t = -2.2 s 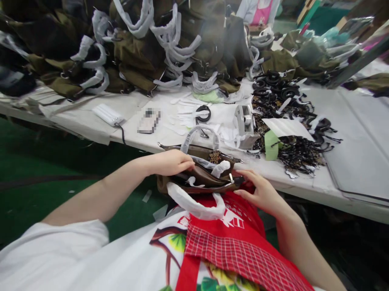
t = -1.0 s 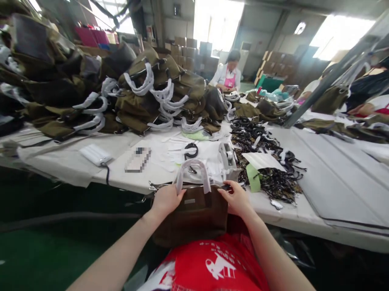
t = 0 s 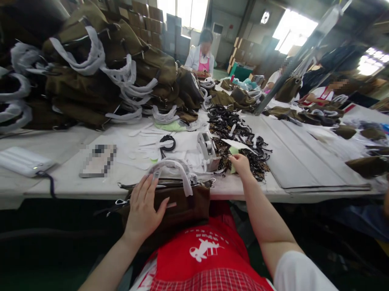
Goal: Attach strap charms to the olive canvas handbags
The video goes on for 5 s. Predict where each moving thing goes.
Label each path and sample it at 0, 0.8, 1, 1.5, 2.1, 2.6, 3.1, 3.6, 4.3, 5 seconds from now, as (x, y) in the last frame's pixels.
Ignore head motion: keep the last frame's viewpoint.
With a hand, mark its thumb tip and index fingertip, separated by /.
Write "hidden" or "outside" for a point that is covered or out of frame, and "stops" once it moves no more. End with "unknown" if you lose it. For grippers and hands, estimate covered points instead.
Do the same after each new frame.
leopard-print strap charm with metal ring: (233, 164) (213, 212) (211, 207) (214, 214) (212, 213) (212, 213) (211, 221) (213, 228) (215, 226) (203, 224)
left hand: (166, 197)/(159, 178) (208, 210)/(211, 205) (205, 209)/(208, 200) (209, 213)/(214, 212) (209, 212)/(208, 213) (209, 220)/(211, 216) (210, 209)/(210, 213) (212, 214)/(212, 217) (190, 193)/(183, 190) (201, 192)/(192, 198)
right hand: (230, 156)/(230, 161) (216, 198)/(217, 206) (216, 198)/(217, 208) (215, 198)/(211, 215) (215, 210)/(211, 219) (215, 211)/(215, 214) (215, 211)/(215, 216) (218, 215)/(214, 220) (209, 209)/(211, 216) (194, 211)/(195, 214)

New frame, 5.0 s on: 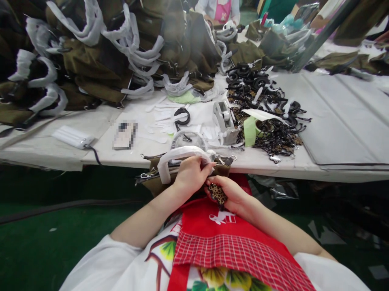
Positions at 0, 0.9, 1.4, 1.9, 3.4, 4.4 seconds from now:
olive canvas handbag with white-wrapped handles: (181, 174) (181, 176) (177, 176) (177, 180) (176, 174) (298, 28)
leopard-print strap charm with metal ring: (217, 192) (211, 181) (208, 182) hidden hidden hidden
left hand: (215, 163)/(206, 169) (202, 170)/(198, 172) (205, 178)/(202, 179) (206, 213)/(206, 213) unknown
right hand: (208, 181)/(209, 183) (218, 170)/(218, 173) (215, 175)/(218, 181) (199, 163)/(203, 150) (199, 182)/(201, 176) (258, 62)/(255, 84)

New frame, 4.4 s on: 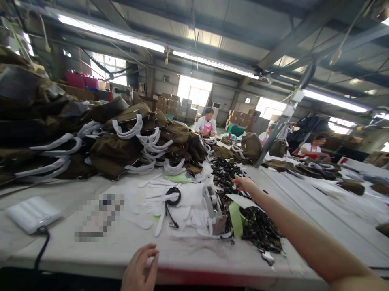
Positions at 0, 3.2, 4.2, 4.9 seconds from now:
olive canvas handbag with white-wrapped handles: hidden (176, 157) (159, 160) outside
right hand: (234, 171)/(234, 181) (183, 186)/(179, 186) (183, 158)/(177, 155) outside

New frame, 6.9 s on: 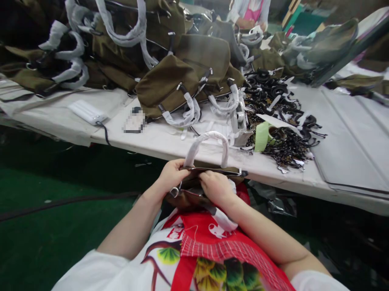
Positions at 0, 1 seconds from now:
left hand: (195, 172)/(195, 169) (188, 177)/(194, 178)
right hand: (202, 181)/(198, 181) (196, 197)/(192, 198)

